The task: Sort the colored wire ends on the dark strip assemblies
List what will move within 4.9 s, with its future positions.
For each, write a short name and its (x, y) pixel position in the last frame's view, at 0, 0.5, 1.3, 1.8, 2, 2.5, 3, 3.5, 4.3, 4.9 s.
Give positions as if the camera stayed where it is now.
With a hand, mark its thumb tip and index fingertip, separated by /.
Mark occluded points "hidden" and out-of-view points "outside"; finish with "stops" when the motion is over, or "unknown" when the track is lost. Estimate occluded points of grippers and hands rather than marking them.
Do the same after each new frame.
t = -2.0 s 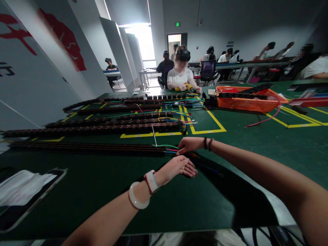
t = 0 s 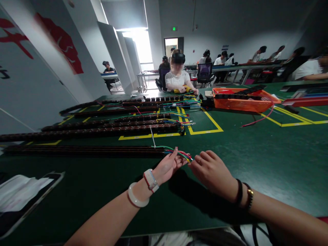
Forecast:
left hand: (178, 149)/(185, 154) (179, 151)/(185, 153) (181, 153)/(186, 154) (180, 152)/(186, 154) (179, 151)/(185, 154) (180, 151)/(185, 154) (181, 151)/(188, 158) (187, 155)/(190, 169) (190, 161)/(191, 171) (191, 161)/(190, 168)
right hand: (193, 166)/(194, 168) (193, 144)/(197, 146) (188, 154)/(197, 159) (188, 153)/(194, 157) (186, 152)/(192, 156) (188, 151)/(196, 155) (198, 164)/(200, 169) (199, 163)/(191, 164) (190, 142)/(192, 142) (177, 156)/(185, 155)

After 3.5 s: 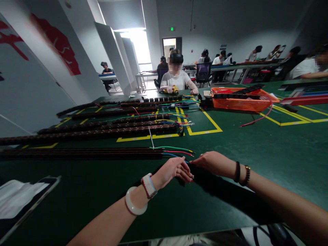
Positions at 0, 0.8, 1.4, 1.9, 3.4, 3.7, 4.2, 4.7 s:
left hand: (186, 157)/(190, 171) (189, 163)/(190, 173) (190, 163)/(189, 170) (174, 150)/(181, 152) (176, 149)/(183, 153) (176, 149)/(183, 153) (174, 147)/(184, 154) (177, 149)/(183, 153)
right hand: (198, 164)/(190, 165) (189, 143)/(191, 143) (176, 157)/(184, 156) (178, 154)/(182, 155) (191, 172)/(198, 171) (190, 169)/(195, 170) (191, 159)/(194, 161) (188, 141)/(193, 144)

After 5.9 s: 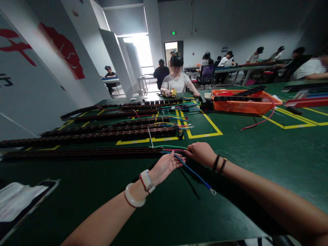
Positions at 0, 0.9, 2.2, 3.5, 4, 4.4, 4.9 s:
dark strip assembly with colored wires and white zip tie: (101, 153) (102, 152) (98, 155) (103, 153) (102, 143) stops
dark segmented strip assembly with long green wire: (113, 124) (113, 124) (113, 124) (113, 124) (113, 124) (114, 123) (124, 118)
left hand: (176, 152)/(182, 156) (176, 151)/(182, 156) (187, 162)/(188, 169) unknown
right hand: (184, 151)/(192, 154) (192, 168)/(195, 168) (185, 147)/(185, 145) (153, 153)/(158, 147) (156, 136)/(161, 130) (173, 119)/(173, 115) (173, 104)/(173, 104)

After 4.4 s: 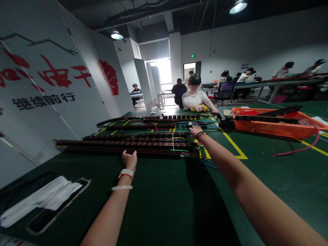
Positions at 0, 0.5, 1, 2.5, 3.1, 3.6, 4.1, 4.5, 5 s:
dark segmented strip assembly with long green wire: (139, 135) (148, 132) (150, 124) (114, 110) (121, 151) (122, 179) (124, 180) (129, 176) (128, 171)
right hand: (190, 135)/(190, 131) (191, 121)/(191, 120) (181, 104)/(179, 104) (175, 135)/(173, 133) (181, 159)/(179, 158) (193, 168)/(190, 165) (194, 190)/(196, 189) (196, 190)/(200, 191) (196, 183)/(199, 186)

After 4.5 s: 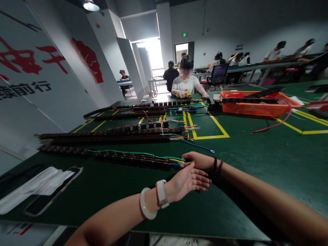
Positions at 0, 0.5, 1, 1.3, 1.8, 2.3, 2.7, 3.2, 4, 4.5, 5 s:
left hand: (193, 162)/(205, 175) (187, 161)/(200, 168) (182, 160)/(187, 161) (184, 160)/(189, 160) (185, 160)/(190, 161) (184, 158)/(189, 161) (184, 158)/(188, 161) (183, 158)/(188, 161) (184, 158)/(189, 160) (186, 160)/(191, 161) (186, 159)/(193, 161)
right hand: (181, 166)/(186, 166) (182, 161)/(185, 163) (185, 166)/(181, 162) (191, 173)/(183, 162) (198, 174)/(196, 170) (199, 171)/(198, 169) (197, 152)/(198, 153) (193, 151)/(194, 150) (199, 166)/(206, 171) (199, 158)/(205, 161) (196, 152)/(203, 156)

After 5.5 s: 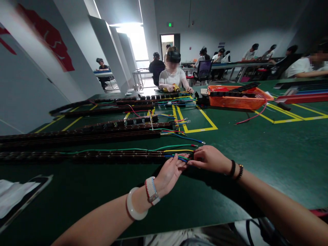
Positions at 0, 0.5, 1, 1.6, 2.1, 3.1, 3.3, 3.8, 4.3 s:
left hand: (179, 154)/(186, 155) (179, 155)/(186, 159) (179, 155)/(186, 159) (185, 156)/(194, 167) (197, 167)/(199, 177) (196, 166)/(199, 176) (190, 158)/(198, 172) (178, 154)/(182, 155) (179, 154)/(182, 155)
right hand: (189, 162)/(199, 164) (189, 154)/(196, 158) (188, 157)/(195, 157) (189, 161)/(196, 165) (189, 164)/(196, 169) (176, 161)/(178, 152) (175, 159)/(183, 156) (178, 157)/(179, 159) (183, 166)/(176, 157)

